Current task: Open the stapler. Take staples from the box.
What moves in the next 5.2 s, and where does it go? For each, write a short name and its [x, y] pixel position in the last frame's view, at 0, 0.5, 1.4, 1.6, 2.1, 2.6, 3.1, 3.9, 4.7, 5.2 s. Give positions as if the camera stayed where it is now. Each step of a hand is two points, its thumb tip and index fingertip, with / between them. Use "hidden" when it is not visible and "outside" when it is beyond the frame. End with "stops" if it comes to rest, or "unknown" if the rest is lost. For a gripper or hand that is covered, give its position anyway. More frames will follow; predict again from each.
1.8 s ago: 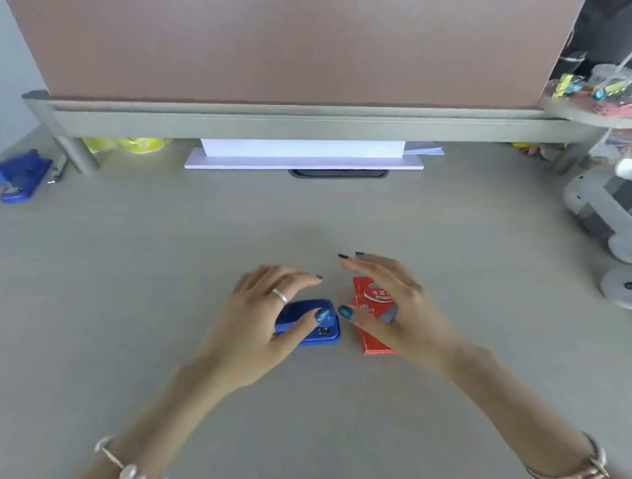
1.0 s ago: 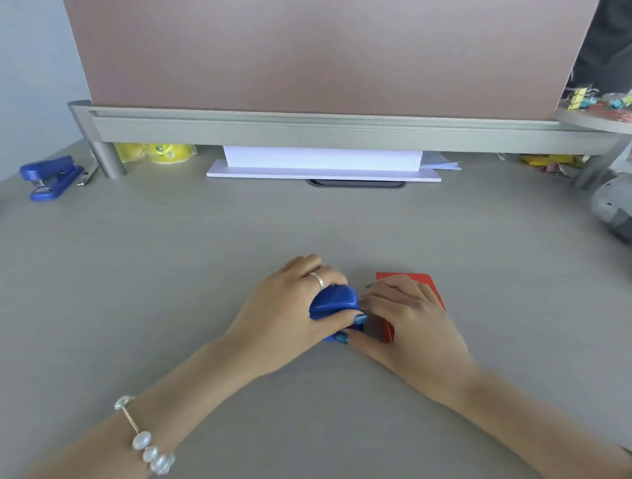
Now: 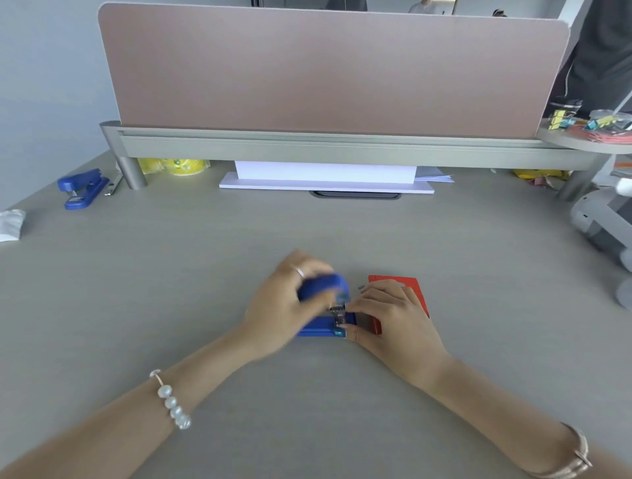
blue stapler: [318, 314] [293, 315] [276, 318] stops
red staple box: [398, 293] [398, 293] [398, 293] [398, 293] [403, 278] [405, 296] [406, 301] [412, 298] [409, 299] [419, 295]
small strip of silver staples: hidden hidden hidden hidden hidden hidden [426, 301] [448, 274] [441, 291] [468, 288]
left hand: [343, 285]/[335, 279] [277, 262]/[279, 250] [193, 343]/[189, 314] [194, 328]/[199, 294] [429, 332]/[410, 239] [440, 335]/[422, 269] [440, 335]/[418, 270] [441, 337]/[415, 268] [442, 334]/[417, 261] [439, 326]/[422, 274]
right hand: [338, 326]/[346, 314] [341, 328]/[345, 314] [335, 327]/[344, 291] [356, 330]/[375, 267] [420, 277]/[399, 262] [418, 302]/[430, 284] [449, 298]/[418, 288] [459, 272]/[460, 279] [422, 296]/[419, 291] [459, 270]/[462, 267]

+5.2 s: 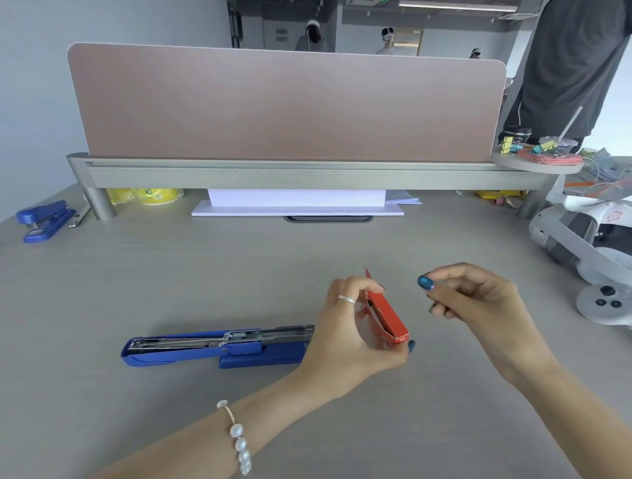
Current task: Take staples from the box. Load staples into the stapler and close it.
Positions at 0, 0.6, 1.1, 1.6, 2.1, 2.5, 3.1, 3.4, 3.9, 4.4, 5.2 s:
blue stapler: [238, 348] [238, 348] [238, 348] [241, 347] [243, 347] [244, 347] [249, 343] [273, 339] [281, 340] stops
red staple box: [385, 314] [389, 335] [366, 337] [366, 337] [366, 337] [366, 337] [366, 337] [366, 337] [366, 337] [366, 337] [373, 335]
small strip of silver staples: [433, 305] [412, 313] [374, 306] [297, 324] [299, 327] [295, 331] [301, 332] [301, 332] hidden hidden hidden
left hand: [407, 346]/[386, 293] [393, 375]/[373, 307] [322, 362]/[328, 268] [170, 376]/[187, 326] [174, 365]/[186, 339] [172, 363]/[185, 337] [217, 314]/[215, 263] [281, 325]/[289, 299] [280, 319]/[294, 306] [285, 325]/[298, 313] [283, 336]/[295, 308]
right hand: [422, 287]/[424, 284] [411, 293]/[411, 296] [377, 298]/[365, 291] [294, 329]/[293, 328] [298, 334]/[295, 332] [295, 339]/[296, 338] [306, 347]/[298, 282] [311, 352]/[298, 274] [304, 308]/[293, 304] [304, 320]/[296, 308] [365, 373]/[346, 320]

